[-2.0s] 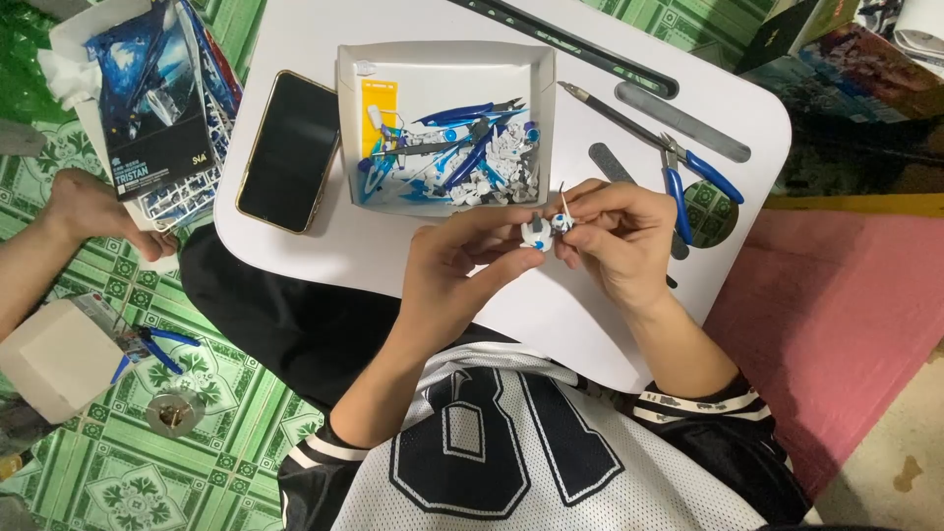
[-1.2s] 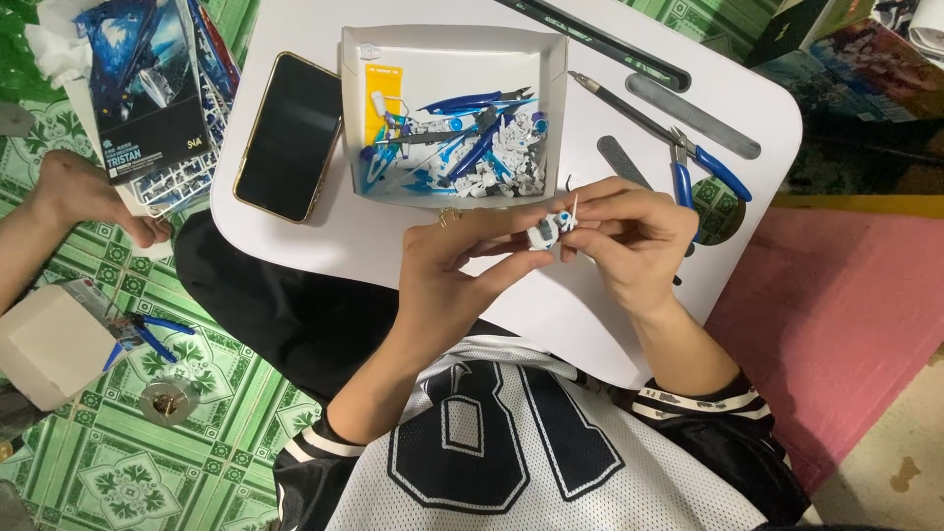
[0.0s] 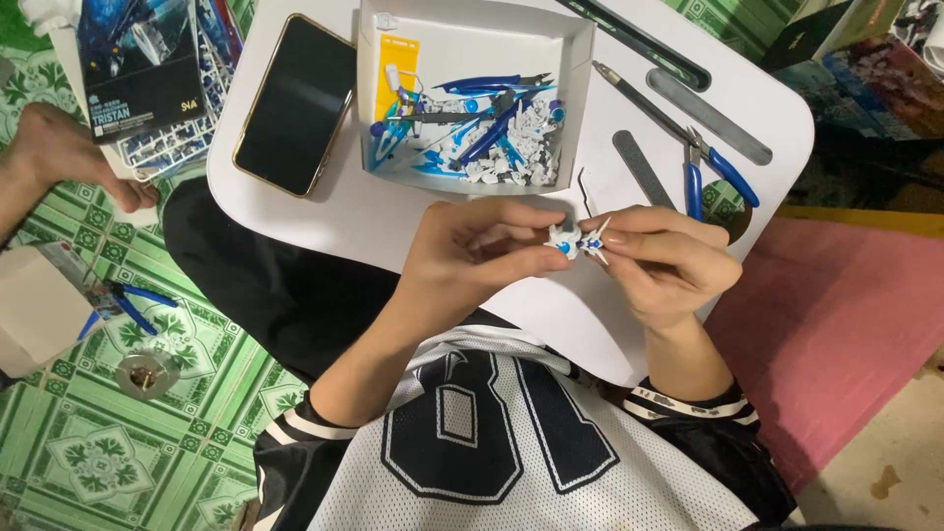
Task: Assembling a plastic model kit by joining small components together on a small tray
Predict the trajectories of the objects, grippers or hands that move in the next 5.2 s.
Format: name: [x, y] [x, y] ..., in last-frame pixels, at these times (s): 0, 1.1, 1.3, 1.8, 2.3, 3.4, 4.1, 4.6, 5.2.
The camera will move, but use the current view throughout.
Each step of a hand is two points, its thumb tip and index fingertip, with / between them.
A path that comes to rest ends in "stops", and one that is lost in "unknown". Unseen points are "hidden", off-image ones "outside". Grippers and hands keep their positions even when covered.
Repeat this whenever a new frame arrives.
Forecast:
white and blue model torso: [563, 240] [545, 250] [545, 251] [546, 243] [563, 265] [568, 283] [573, 295] stops
small model head with white antenna fins: [592, 243] [568, 257] [568, 256] [572, 247] [583, 268] [587, 281] [590, 292] [659, 276] [625, 327]
left hand: [566, 263]/[561, 216] [549, 271]/[547, 236] [547, 271]/[548, 235] [549, 261]/[557, 217] [553, 257]/[560, 245] [566, 291]/[588, 269] [571, 298]/[583, 284] [573, 309]/[579, 283] [570, 307]/[580, 276]
right hand: [590, 246]/[602, 239] [570, 250]/[578, 266] [572, 248]/[578, 264] [578, 249]/[592, 238] [577, 273]/[584, 252] [582, 284]/[585, 266] [586, 298]/[591, 274] [647, 284]/[647, 255] [620, 333]/[598, 303]

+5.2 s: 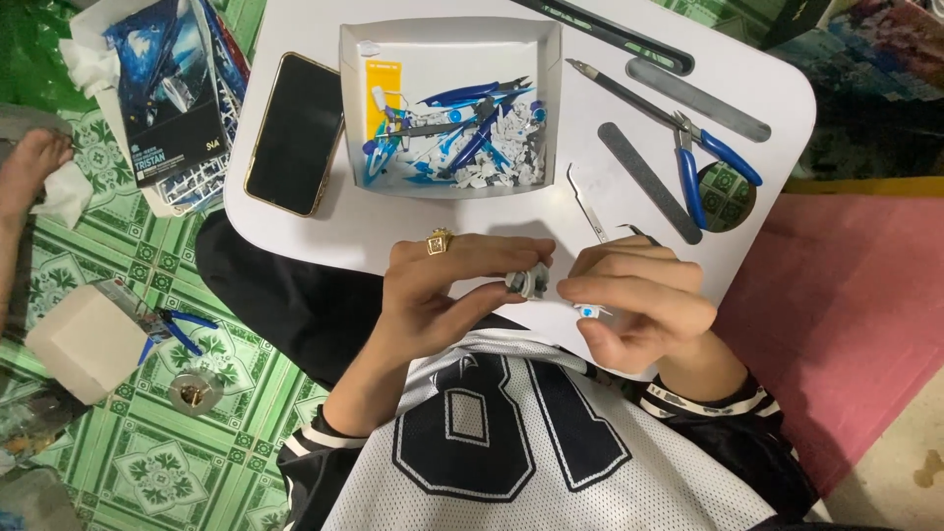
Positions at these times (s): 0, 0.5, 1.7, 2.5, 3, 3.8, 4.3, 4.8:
white and blue model torso: [527, 282] [523, 289] [538, 286] [535, 286] [545, 278] [534, 259] stops
small model head with white antenna fins: [588, 311] [576, 313] [576, 287] [563, 283] [565, 273] [553, 257] stops
left hand: [526, 293]/[532, 264] [520, 295]/[529, 280] [538, 298]/[538, 264] [533, 292]/[540, 274] [529, 282]/[543, 288] [533, 265]/[528, 246] [528, 266]/[530, 254] [530, 266]/[532, 244]
right hand: [583, 317]/[561, 290] [573, 314]/[548, 291] [581, 302]/[564, 268] [563, 295]/[555, 266] [567, 276]/[560, 274] [551, 242]/[554, 274] stops

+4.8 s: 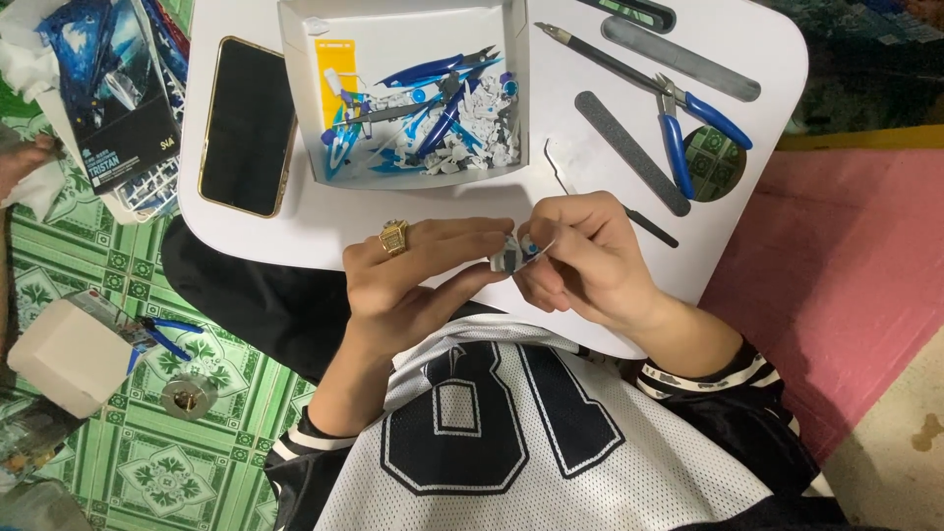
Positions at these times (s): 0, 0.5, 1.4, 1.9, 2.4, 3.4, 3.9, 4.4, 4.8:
white and blue model torso: [506, 257] [491, 266] [488, 275] [487, 286] [487, 285] [492, 285] [494, 282] [494, 283] [503, 288]
small model head with white antenna fins: [529, 249] [538, 254] [533, 272] [527, 275] [526, 275] [519, 278] [517, 276] [517, 279] [529, 288]
left hand: [505, 265]/[504, 243] [489, 277]/[485, 252] [496, 290]/[485, 264] [492, 296]/[484, 268] [485, 291]/[480, 264] [486, 288]/[496, 266] [482, 286]/[490, 263] [493, 284]/[495, 266] [504, 294]/[502, 270]
right hand: [532, 231]/[535, 270] [542, 258]/[534, 232] [541, 276]/[535, 271] [533, 286]/[529, 260] [521, 290]/[512, 259] [519, 280]/[514, 263] [516, 278]/[510, 259] [520, 276]/[513, 268] [523, 294]/[523, 271]

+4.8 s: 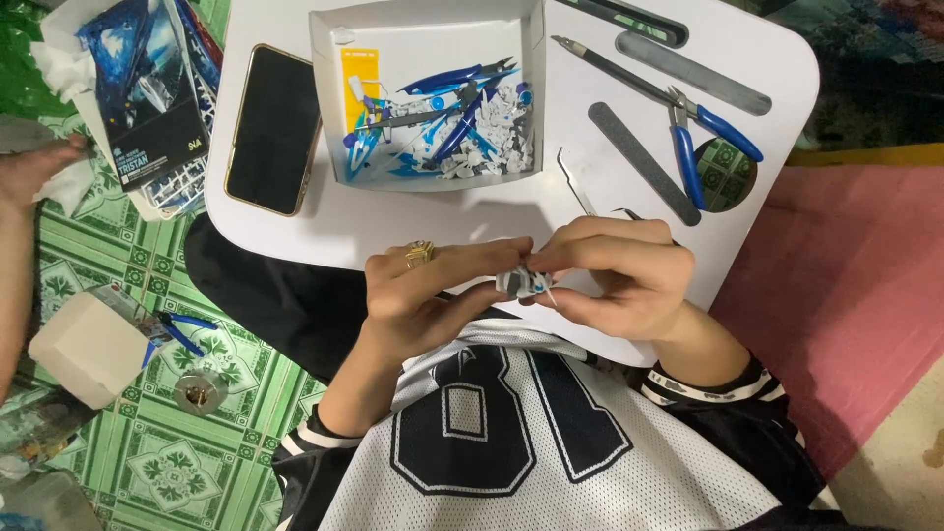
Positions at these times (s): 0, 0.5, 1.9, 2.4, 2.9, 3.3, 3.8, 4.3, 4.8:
white and blue model torso: [515, 282] [527, 300] [536, 286] [525, 282] [526, 275] [536, 304] stops
small model head with white antenna fins: [540, 283] [553, 298] [553, 268] [543, 264] [551, 271] [558, 300] stops
left hand: [516, 288]/[514, 265] [522, 306]/[525, 285] [522, 294]/[539, 288] [519, 289]/[526, 276] [521, 293]/[536, 299] [517, 315]/[535, 314] [523, 303]/[539, 298] stops
right hand: [534, 288]/[535, 266] [541, 306]/[544, 281] [553, 278]/[556, 260] [548, 268]/[541, 233] [539, 284]/[544, 259] [548, 301]/[553, 283] [553, 296]/[556, 278] [558, 290]/[560, 277] [539, 311]/[556, 281]

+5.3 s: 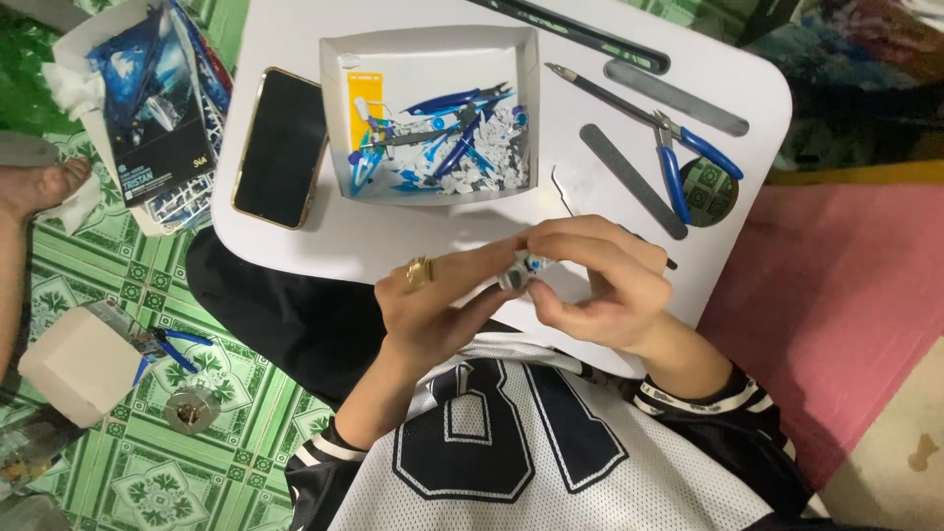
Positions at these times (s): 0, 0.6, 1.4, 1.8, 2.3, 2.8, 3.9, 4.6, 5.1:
white and blue model torso: [515, 274] [497, 240] [489, 227] [487, 227] [486, 226] [444, 246] [506, 230] stops
small model head with white antenna fins: [534, 265] [516, 235] [506, 222] [503, 218] [500, 217] [471, 214] [527, 219] stops
left hand: [511, 285]/[511, 261] [503, 264]/[492, 219] [500, 246]/[484, 205] [505, 244]/[487, 206] [498, 245]/[473, 215] [453, 276]/[443, 229] [515, 254]/[500, 210] stops
right hand: [523, 273]/[534, 246] [520, 238]/[520, 225] [515, 233]/[510, 210] [521, 223]/[507, 203] [513, 235]/[502, 203] [514, 234]/[500, 190] [524, 230]/[529, 205] [539, 224]/[533, 206] [531, 222]/[532, 203]

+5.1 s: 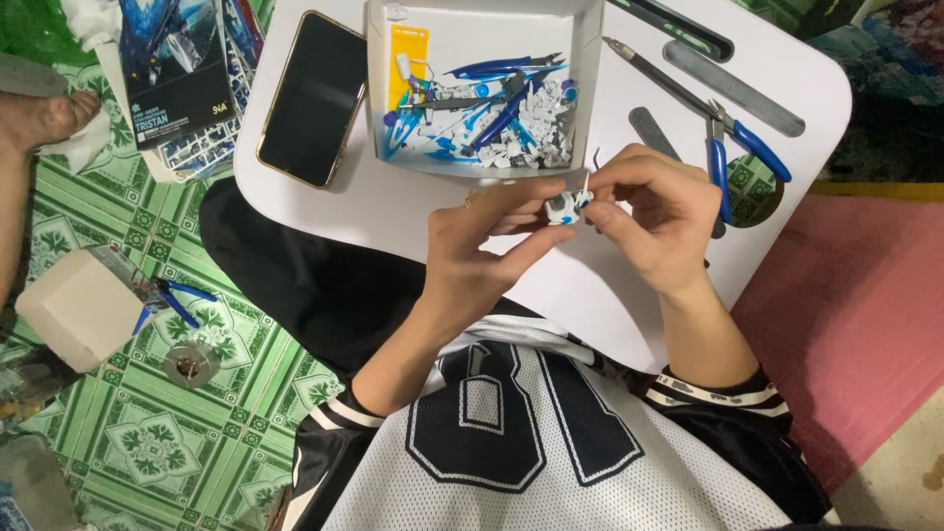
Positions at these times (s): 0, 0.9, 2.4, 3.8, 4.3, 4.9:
white and blue model torso: [561, 209] [561, 224] [541, 209] [450, 210] [449, 205] [500, 210]
small model head with white antenna fins: [583, 199] [579, 211] [560, 201] [449, 197] [453, 191] [498, 196]
tiny white plastic armor piece: hidden hidden hidden hidden [460, 42] [523, 113]
left hand: [562, 229]/[557, 183] [570, 251]/[551, 200] [550, 233]/[529, 184] [464, 217]/[444, 199] [463, 207]/[442, 189] [489, 231]/[486, 203]
right hand: [586, 200]/[586, 181] [591, 213]/[590, 184] [563, 218]/[569, 177] [448, 110]/[434, 86] [459, 45]/[454, 53] [537, 123]/[513, 99]

